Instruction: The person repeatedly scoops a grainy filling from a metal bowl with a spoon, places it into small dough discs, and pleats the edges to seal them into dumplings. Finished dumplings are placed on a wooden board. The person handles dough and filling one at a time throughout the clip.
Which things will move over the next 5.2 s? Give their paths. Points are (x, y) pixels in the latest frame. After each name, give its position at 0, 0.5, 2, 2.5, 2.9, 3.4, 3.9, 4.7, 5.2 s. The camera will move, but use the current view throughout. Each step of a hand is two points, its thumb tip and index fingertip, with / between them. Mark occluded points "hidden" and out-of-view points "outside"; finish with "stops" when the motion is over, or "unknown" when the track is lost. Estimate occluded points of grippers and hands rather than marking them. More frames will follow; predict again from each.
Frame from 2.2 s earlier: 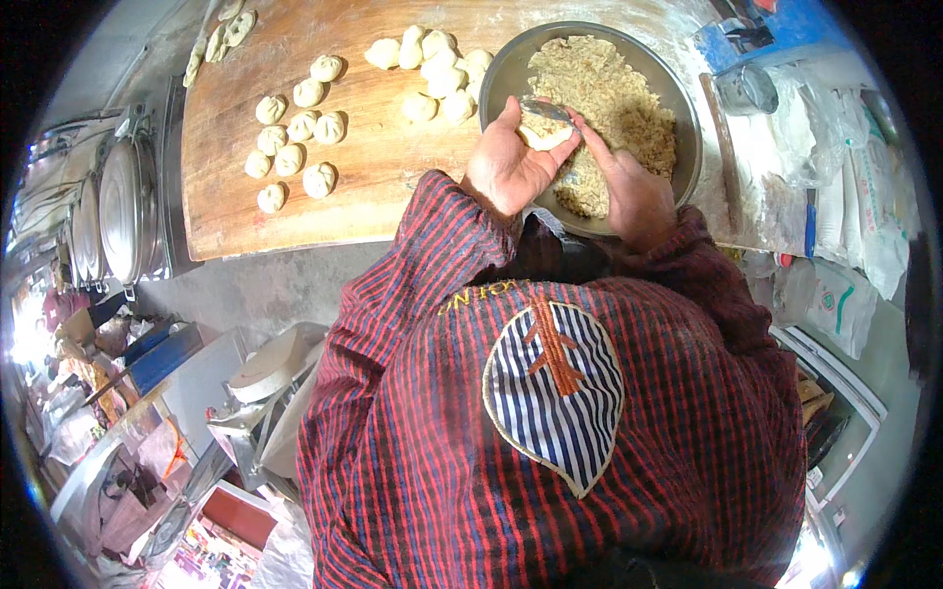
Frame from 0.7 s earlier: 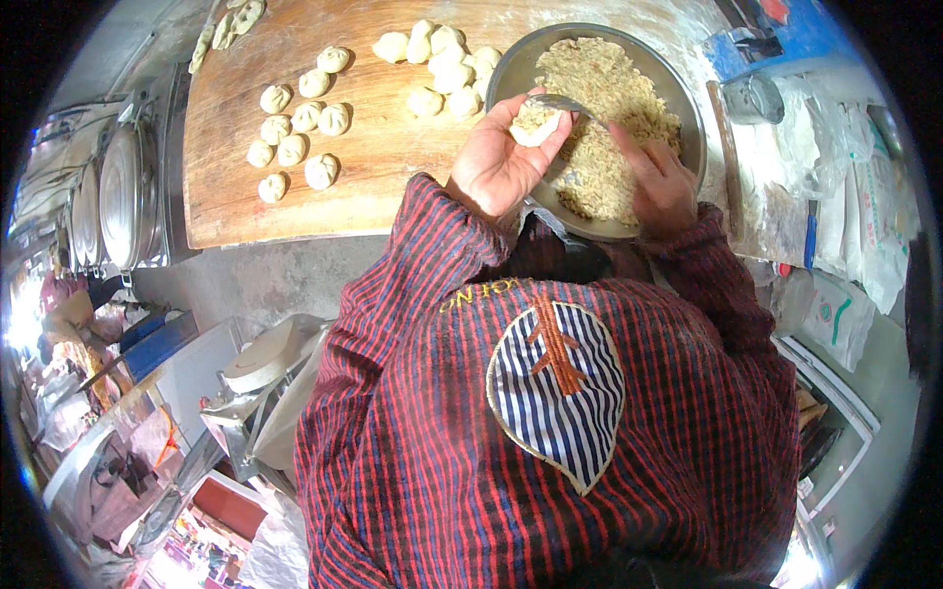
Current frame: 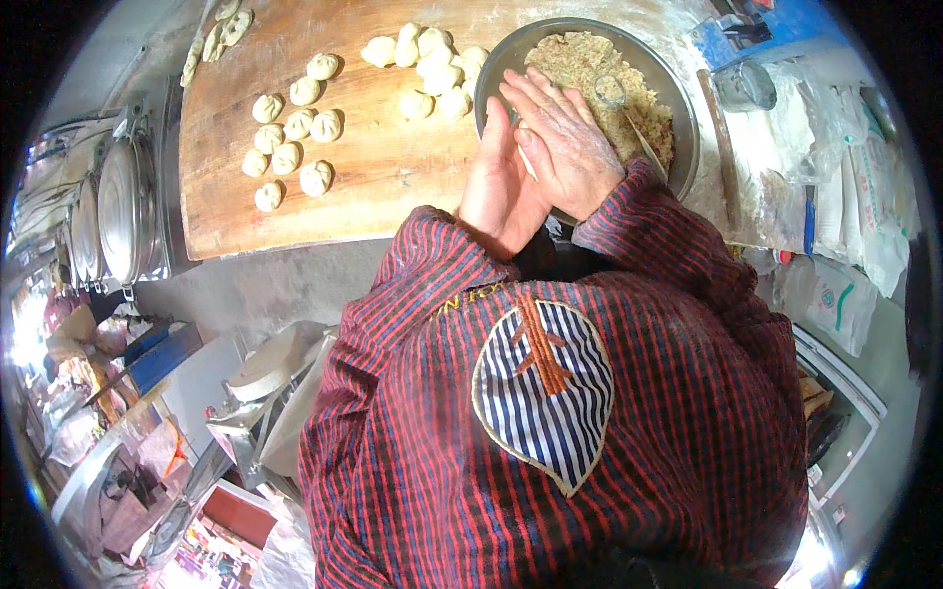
dough dumpling: (526, 126) (541, 144) (552, 168) (545, 164) (545, 180) (509, 214) (500, 219) (338, 170) (293, 172)
left hand: (484, 103)/(559, 104) (530, 120)/(558, 109) (536, 149)/(540, 127) (538, 146)/(553, 140) (535, 147)/(561, 143) (466, 137)/(532, 178) (465, 132)/(536, 198) (307, 143)/(329, 132) (235, 154)/(206, 165)
right hand: (514, 137)/(508, 88) (565, 171)/(564, 121) (563, 168)/(567, 151) (549, 174)/(553, 157) (540, 175)/(537, 153) (493, 227)/(518, 209) (479, 210)/(496, 192) (465, 150)/(465, 134) (518, 130)/(513, 129)

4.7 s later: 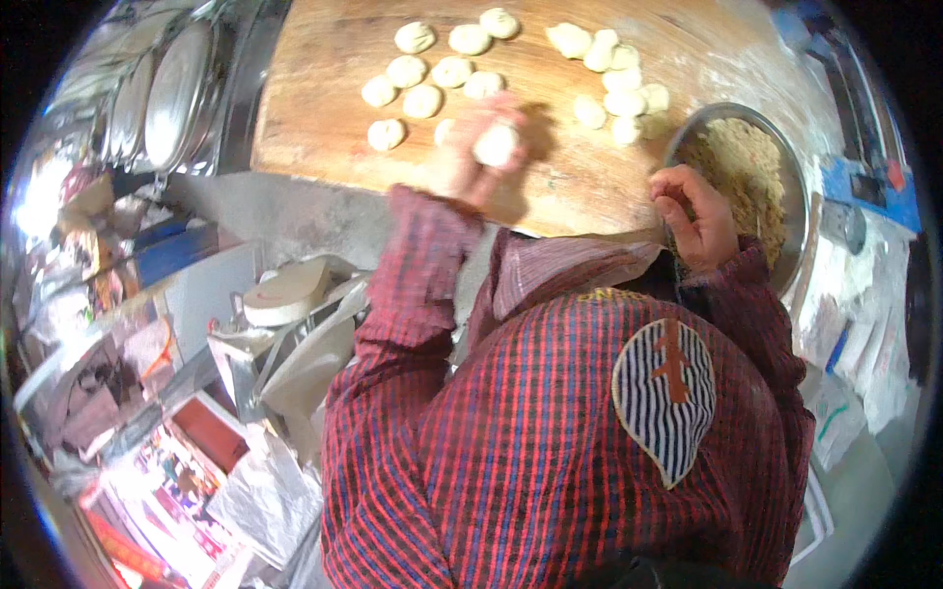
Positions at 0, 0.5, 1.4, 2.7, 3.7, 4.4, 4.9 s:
metal spoon: (757, 214) (757, 214) (757, 214) (757, 214) (757, 214) (750, 212) (734, 269)
dough dumpling: (495, 144) (437, 123) (349, 100) stops
dough dumpling: (569, 40) (569, 40) (643, 98) (648, 183) (667, 230) (645, 246) (651, 240)
left hand: (486, 105)/(510, 103) (348, 71)/(308, 71) (663, 101)/(658, 65) (671, 217)/(666, 175) (689, 237)/(691, 227) (671, 255)/(679, 237) (669, 218)/(682, 228)
right hand: (655, 202)/(657, 184) (691, 198)/(685, 194) (668, 114)/(671, 88) (671, 202)/(662, 173) (693, 242)/(686, 235) (744, 235)/(756, 236) (753, 306)/(743, 262)

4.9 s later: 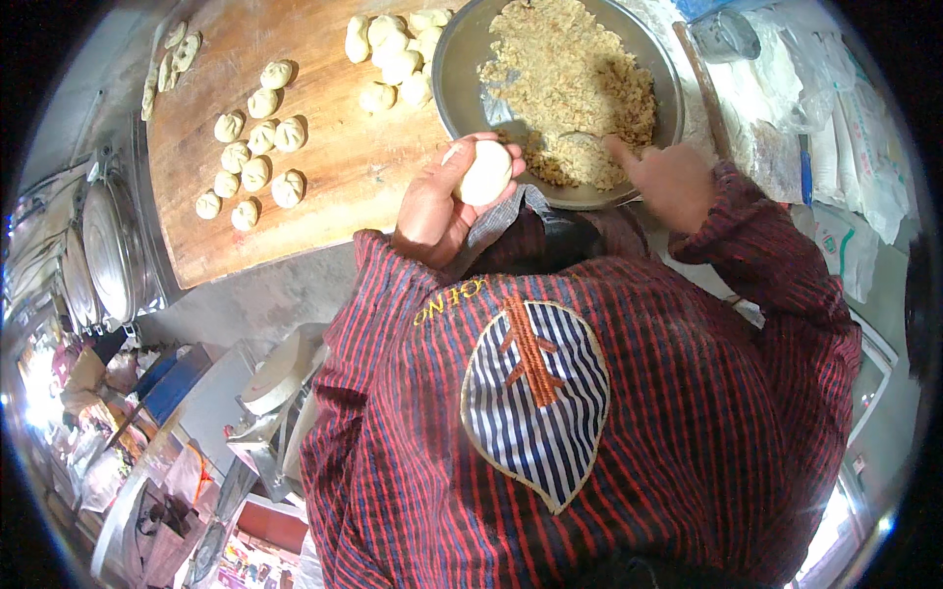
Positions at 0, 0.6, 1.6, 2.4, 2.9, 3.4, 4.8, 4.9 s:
metal spoon: (601, 147) (603, 177) (553, 72) (564, 77) stops
dough dumpling: (482, 172) (485, 168) (507, 91) (501, 96) (497, 100) (499, 117) (517, 146) (516, 137)
left hand: (464, 143)/(497, 142) (467, 138)/(502, 137) (472, 64)/(521, 57) (437, 74)/(503, 51) (476, 85)/(501, 67) (504, 109)/(510, 84) (511, 135)/(520, 110) (499, 132)/(512, 111)
right hand: (653, 173)/(613, 135) (644, 195)/(605, 171) (622, 113)/(583, 79) (469, 87)/(465, 43) (527, 117)/(517, 70) (522, 113)/(519, 100) (535, 145)/(543, 129) (526, 137)/(533, 123)

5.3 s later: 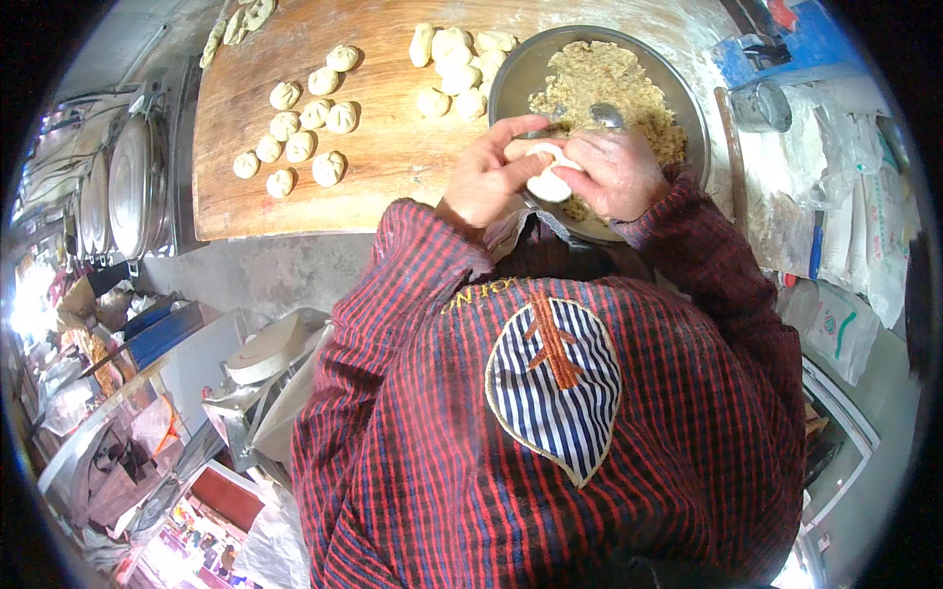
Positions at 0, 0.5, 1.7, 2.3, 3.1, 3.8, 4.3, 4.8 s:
dough dumpling: (548, 172) (537, 172) (519, 224) (269, 143) (264, 135) stops
dough dumpling: (421, 44) (421, 44) (421, 44) (421, 44) (416, 37) (484, 71) (484, 112) (478, 145)
left hand: (539, 152)/(547, 132) (533, 149)/(559, 143) (503, 138)/(556, 166) (251, 129)/(267, 119) (411, 43)/(419, 25) (449, 84)/(475, 73) (474, 141)/(474, 108) (483, 174)/(464, 119)
right hand: (555, 172)/(561, 154) (537, 183)/(544, 161) (506, 208)/(511, 193) (550, 172)/(552, 164) (549, 180)/(554, 175) (490, 98)/(509, 69) (486, 112)/(473, 78) (487, 155)/(479, 130)

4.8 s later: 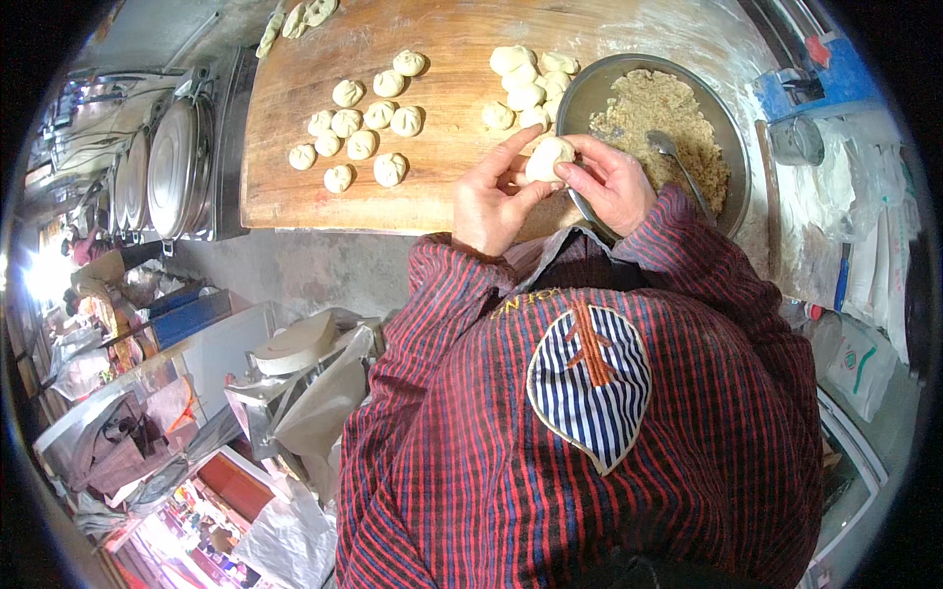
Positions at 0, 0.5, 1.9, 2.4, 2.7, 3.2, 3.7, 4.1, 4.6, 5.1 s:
metal spoon: (682, 169) (682, 169) (682, 169) (682, 169) (682, 169) (682, 169) (683, 170) (685, 149) (675, 192) (646, 211)
dough dumpling: (548, 161) (554, 169) (548, 188) (559, 183) (565, 207) (563, 183) (567, 203) (558, 209) (566, 232) (572, 253)
left hand: (549, 189)/(535, 134) (549, 179)/(547, 154) (539, 189)/(534, 174) (549, 180)/(563, 167) (562, 196)/(571, 185) (518, 169)/(562, 166) (567, 192)/(583, 179) (546, 181)/(570, 174) (532, 191)/(577, 198) (556, 219)/(587, 220)
right hand: (556, 171)/(548, 147) (562, 168)/(558, 153) (558, 184)/(557, 173) (554, 187)/(543, 170) (559, 208)/(549, 200) (578, 202)/(567, 172) (702, 206)/(711, 196) (705, 189)/(703, 175) (705, 236)/(681, 194) (680, 250)/(659, 222)

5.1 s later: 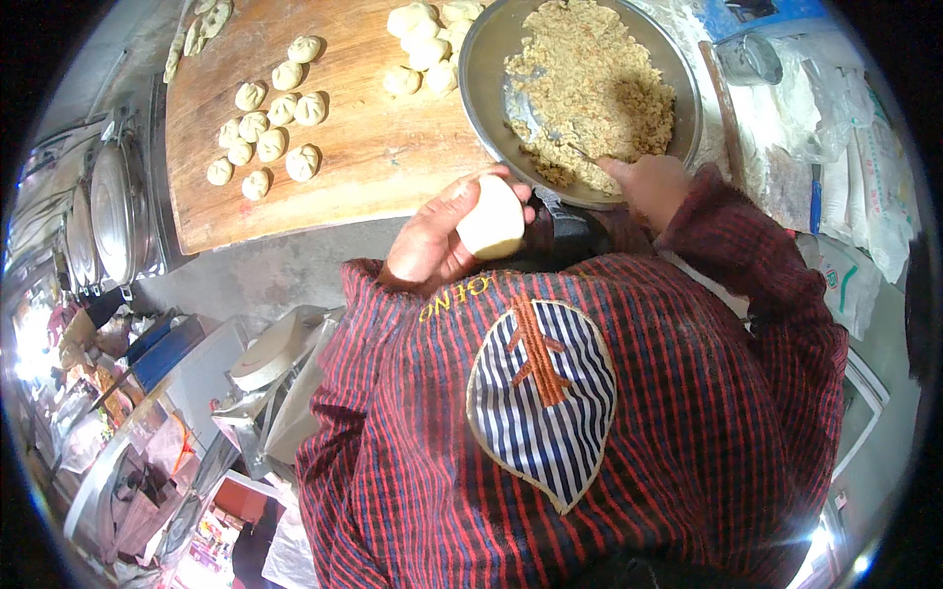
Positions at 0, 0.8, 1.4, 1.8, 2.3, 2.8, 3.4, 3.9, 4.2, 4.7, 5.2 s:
metal spoon: (581, 152) (558, 93) (600, 80) stops
dough dumpling: (491, 218) (525, 94) (544, 97) (537, 88) (530, 94) (521, 102) (533, 108) (550, 134) (541, 146) (521, 155) (531, 129)
left hand: (468, 181)/(510, 174) (479, 64)/(528, 63) (453, 58)/(549, 55) (461, 68)/(540, 60) (445, 67)/(524, 50) (488, 75)/(521, 64) (534, 102)/(530, 72) (552, 133)/(561, 107) (531, 118)/(553, 117) (526, 135)/(536, 130) (496, 114)/(527, 104)
right hand: (629, 188)/(601, 161) (622, 146)/(595, 105) (630, 117)/(650, 60) (523, 107)/(553, 40) (563, 69)/(563, 16) (539, 109)/(545, 35) (560, 126)/(553, 92) (561, 121)/(562, 101) (553, 131)/(560, 123) (533, 165)/(544, 142) (533, 122)/(548, 109)

